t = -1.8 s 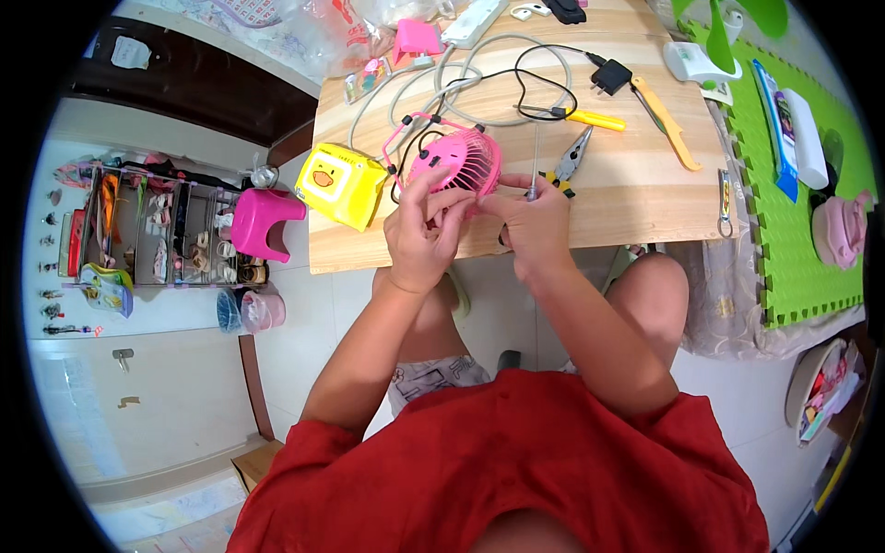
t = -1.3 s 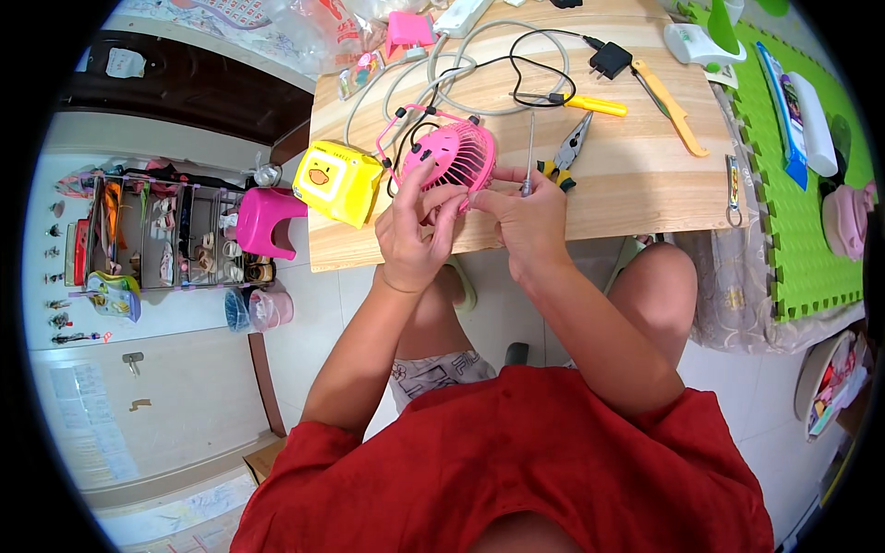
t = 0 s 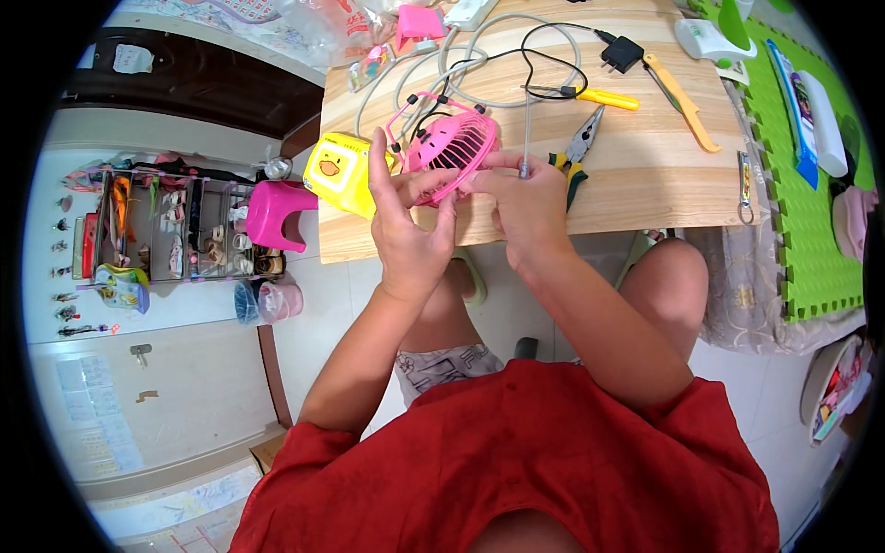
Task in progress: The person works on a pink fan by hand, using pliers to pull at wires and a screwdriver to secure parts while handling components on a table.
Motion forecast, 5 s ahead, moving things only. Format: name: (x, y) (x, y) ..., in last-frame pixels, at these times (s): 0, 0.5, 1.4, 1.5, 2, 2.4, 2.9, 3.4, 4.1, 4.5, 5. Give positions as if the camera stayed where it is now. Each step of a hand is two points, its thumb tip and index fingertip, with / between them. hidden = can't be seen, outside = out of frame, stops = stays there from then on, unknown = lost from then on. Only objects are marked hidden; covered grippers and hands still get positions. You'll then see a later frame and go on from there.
screwdriver with clear handle: (526, 162) (502, 137) (481, 187) (488, 185) (483, 187) (482, 186) (487, 191) (487, 192) (481, 196) stops
left hand: (457, 188)/(376, 132) (435, 173)/(346, 120) (410, 150)/(325, 107) (411, 149)/(327, 109) (413, 147)/(333, 109) (413, 146)/(335, 109) (415, 152)/(339, 111) (421, 153)/(352, 108) (424, 160)/(374, 110) (429, 161)/(408, 121) (428, 163)/(422, 145)
right hand: (471, 171)/(486, 159) (458, 159)/(457, 160) (481, 192)/(485, 182) (487, 194)/(490, 178) (482, 194)/(484, 175) (481, 196)/(484, 175) (490, 198)/(495, 180) (490, 191)/(502, 183) (477, 200)/(496, 199) stops

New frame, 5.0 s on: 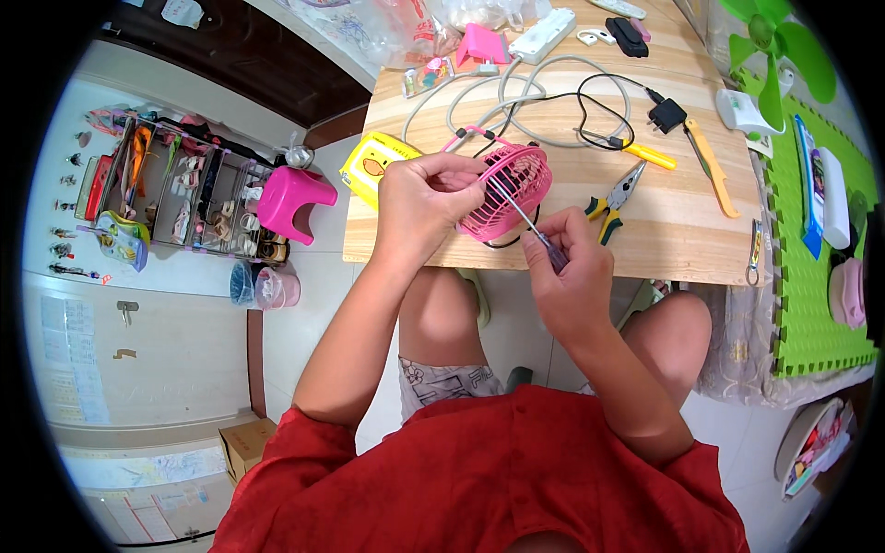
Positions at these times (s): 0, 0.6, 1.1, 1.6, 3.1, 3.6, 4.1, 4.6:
small pink desk fan: (506, 191) (505, 190) (504, 190) (507, 187) (499, 196) (499, 188) (498, 188) (499, 174)
screwdriver with clear handle: (532, 228) (532, 226) (528, 219) (538, 221) (551, 153) (535, 141) (531, 142) (540, 134)
left hand: (485, 184)/(481, 166) (482, 183)/(478, 172) (476, 184)/(474, 172) (481, 179)/(477, 168) (494, 162)/(497, 156) (494, 155)/(502, 144) (505, 154)/(512, 146) (495, 156)/(489, 146)
right hand: (528, 234)/(541, 234) (527, 231)/(539, 233) (536, 211)/(534, 233) (534, 216)/(554, 225) (520, 169)/(523, 153) (517, 152)/(509, 140) (518, 147)/(508, 135) (517, 144)/(517, 133)

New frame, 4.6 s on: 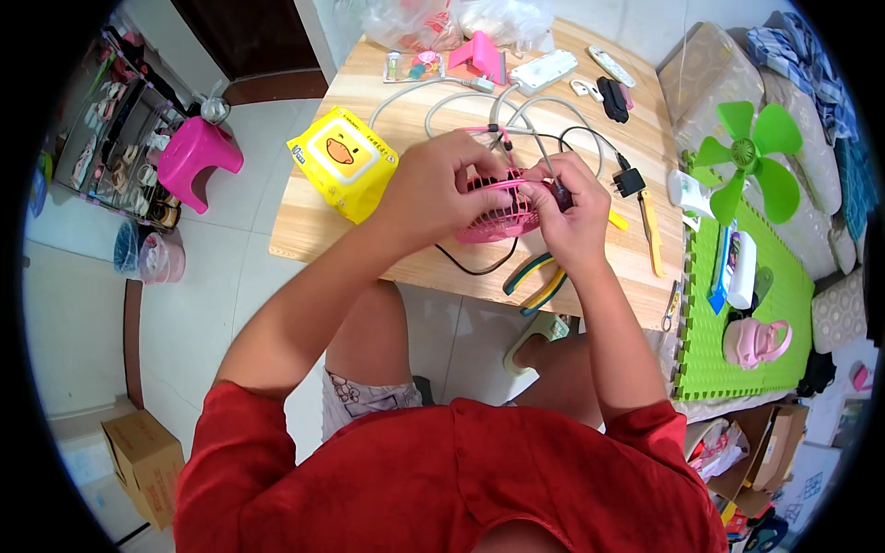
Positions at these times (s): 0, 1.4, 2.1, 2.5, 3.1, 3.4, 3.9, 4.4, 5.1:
small pink desk fan: (498, 205) (491, 213) (502, 223) (486, 220) (504, 217) (501, 220) (492, 219) (487, 220) (481, 221)
screwdriver with clear handle: (553, 181) (544, 224) (518, 215) (461, 209) (444, 203) (430, 208) (431, 210) (431, 214) (430, 219)
left hand: (504, 187)/(496, 173) (504, 160)/(513, 155) (499, 220)/(492, 206) (446, 218)/(459, 206) (442, 205)/(455, 189) (425, 214)/(444, 196) (423, 215)/(442, 199) (423, 215)/(444, 198) (419, 224)/(445, 202)
right hand: (526, 181)/(532, 172) (555, 196)/(543, 207) (539, 195)/(537, 193) (516, 225)/(517, 215) (518, 223)/(528, 215) stops

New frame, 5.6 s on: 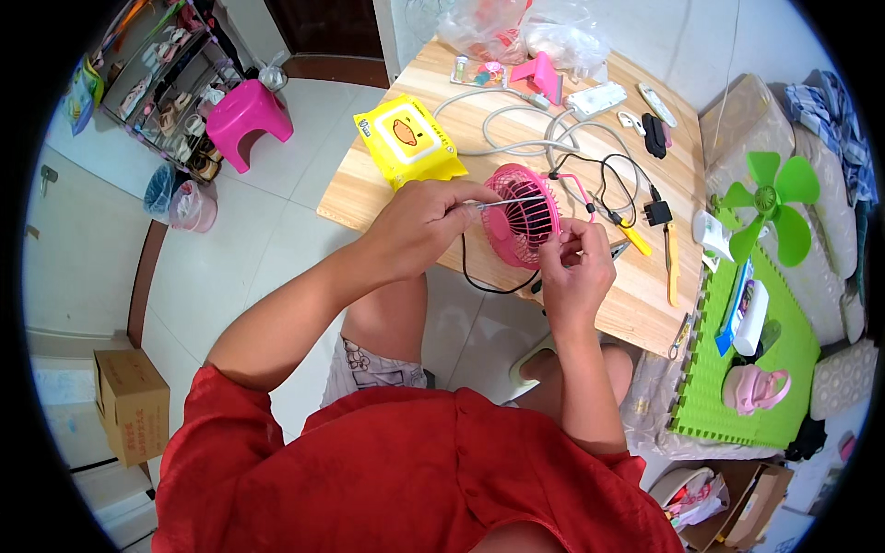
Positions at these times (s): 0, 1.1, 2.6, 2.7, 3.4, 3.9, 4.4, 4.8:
small pink desk fan: (523, 214) (516, 215) (525, 226) (520, 227) (504, 233) (495, 230) stops
screwdriver with clear handle: (480, 207) (490, 210) (495, 212) (492, 214) (486, 234) (479, 236) (478, 240) (482, 244)
yellow and green needle-nose pliers: (615, 250) (615, 250) (583, 269) (582, 268) (602, 306) (596, 299) (603, 292) (606, 287)
left hand: (473, 207)/(497, 195) (478, 204)/(501, 179) (492, 203)/(536, 186) (491, 206)/(530, 189) (468, 238)/(514, 208) (474, 234)/(513, 208) (472, 244)/(510, 211) (469, 245)/(513, 216)
right hand: (555, 232)/(563, 222) (542, 237)/(550, 222) (565, 260)/(610, 265) (561, 261)/(607, 265) (594, 316)/(584, 298) (601, 325)/(599, 311) (614, 328)/(600, 301) (619, 323)/(610, 297)

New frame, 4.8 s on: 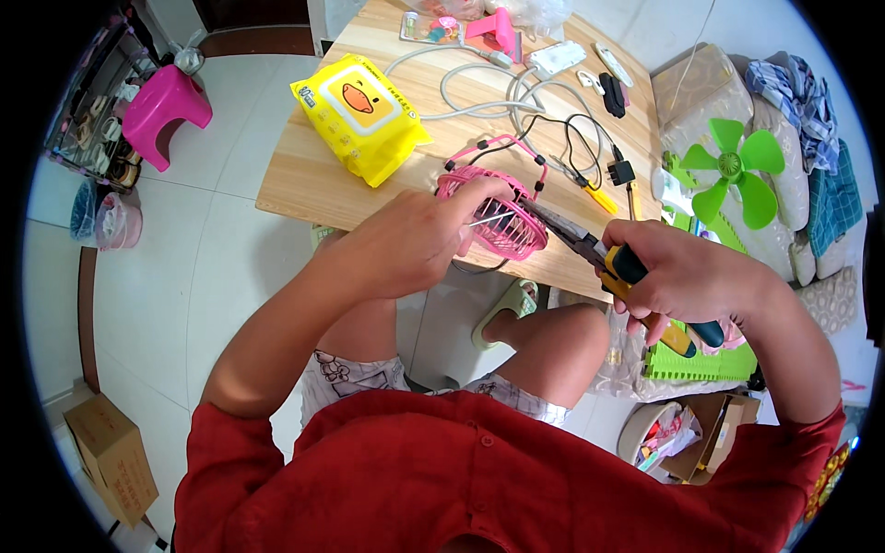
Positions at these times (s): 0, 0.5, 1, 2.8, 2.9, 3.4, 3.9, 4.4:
small pink desk fan: (495, 213) (503, 202) (502, 198) (493, 190) (494, 190) (506, 187) stops
yellow and green needle-nose pliers: (617, 268) (622, 247) (614, 248) (581, 261) stops
left hand: (453, 228)/(499, 191) (465, 215)/(504, 181) (460, 211)/(493, 181) (454, 220)/(473, 229) (457, 227)/(470, 246) (464, 218)/(461, 222) (462, 219)/(464, 220) (462, 218)/(466, 215)
right hand: (631, 303)/(616, 275) (650, 281)/(630, 247) (641, 277)/(624, 242) (600, 288)/(598, 253) stops

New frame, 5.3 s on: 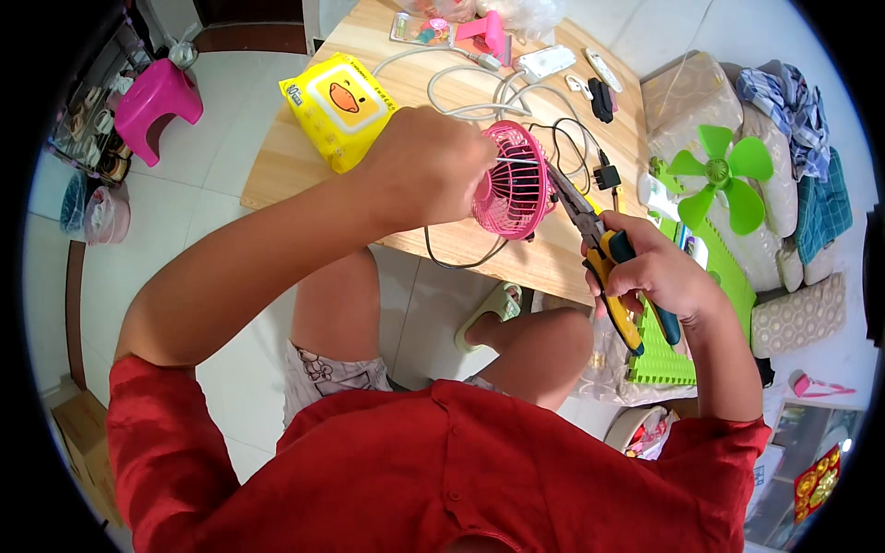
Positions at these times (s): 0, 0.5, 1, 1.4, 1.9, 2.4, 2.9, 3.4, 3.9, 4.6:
small pink desk fan: (509, 181) (504, 189) (514, 193) (509, 197) (511, 196) (513, 197) (515, 198) (515, 198) (515, 191) (517, 203)
screwdriver with clear handle: (491, 159) (451, 191) (478, 181) (462, 196) (462, 191) (475, 187) (475, 196) (478, 189) (456, 146) (489, 170)
yellow and green needle-nose pliers: (607, 250) (588, 262) (583, 268) (579, 273) (581, 272) (582, 272) (578, 272) (577, 272) (578, 264) (573, 255)
left hand: (474, 165)/(467, 163) (463, 172)/(458, 193) (463, 182)/(465, 172) (464, 191)/(463, 200) (466, 177)/(467, 189) (447, 191)/(470, 180) (474, 193)/(466, 220) (451, 195)/(470, 187) (466, 181)/(471, 156) (488, 180)/(511, 173)
right hand: (614, 286)/(589, 249) (593, 294)/(583, 266) (588, 297)/(585, 272) (590, 298)/(579, 262) (583, 299)/(581, 268) (585, 299)/(582, 268) (589, 296)/(586, 274) (586, 300)/(582, 267) (580, 295)/(572, 257) (570, 269)/(586, 254)

